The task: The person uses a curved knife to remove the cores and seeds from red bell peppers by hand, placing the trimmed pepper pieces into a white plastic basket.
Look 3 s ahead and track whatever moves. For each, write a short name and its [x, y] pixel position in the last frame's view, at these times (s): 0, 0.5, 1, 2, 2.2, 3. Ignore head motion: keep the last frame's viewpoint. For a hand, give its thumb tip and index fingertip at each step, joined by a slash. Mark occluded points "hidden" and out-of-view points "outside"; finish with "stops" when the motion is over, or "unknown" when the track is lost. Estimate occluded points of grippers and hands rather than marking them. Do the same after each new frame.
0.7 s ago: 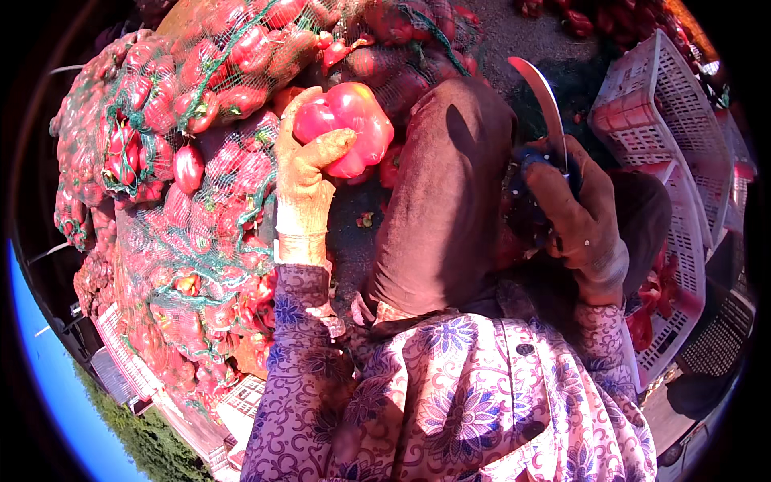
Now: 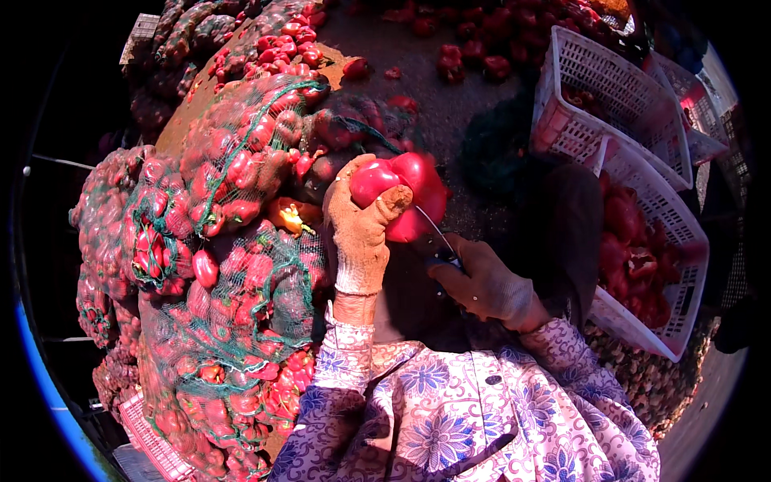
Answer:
red bell pepper: [401, 193] [455, 215] [476, 231] [619, 257] [631, 263] hidden
curved knife: [438, 235] [496, 177] [525, 171] [651, 243] [669, 246] [635, 232]
left hand: [416, 197]/[373, 160] [456, 222]/[451, 176] [442, 229]/[454, 204] [622, 268]/[630, 245] [622, 268]/[623, 260] [330, 221]/[334, 218]
right hand: [433, 268]/[430, 254] [465, 244]/[473, 198] [499, 259]/[502, 229] [602, 283]/[634, 232] [624, 281]/[638, 244] [610, 253]/[611, 237]

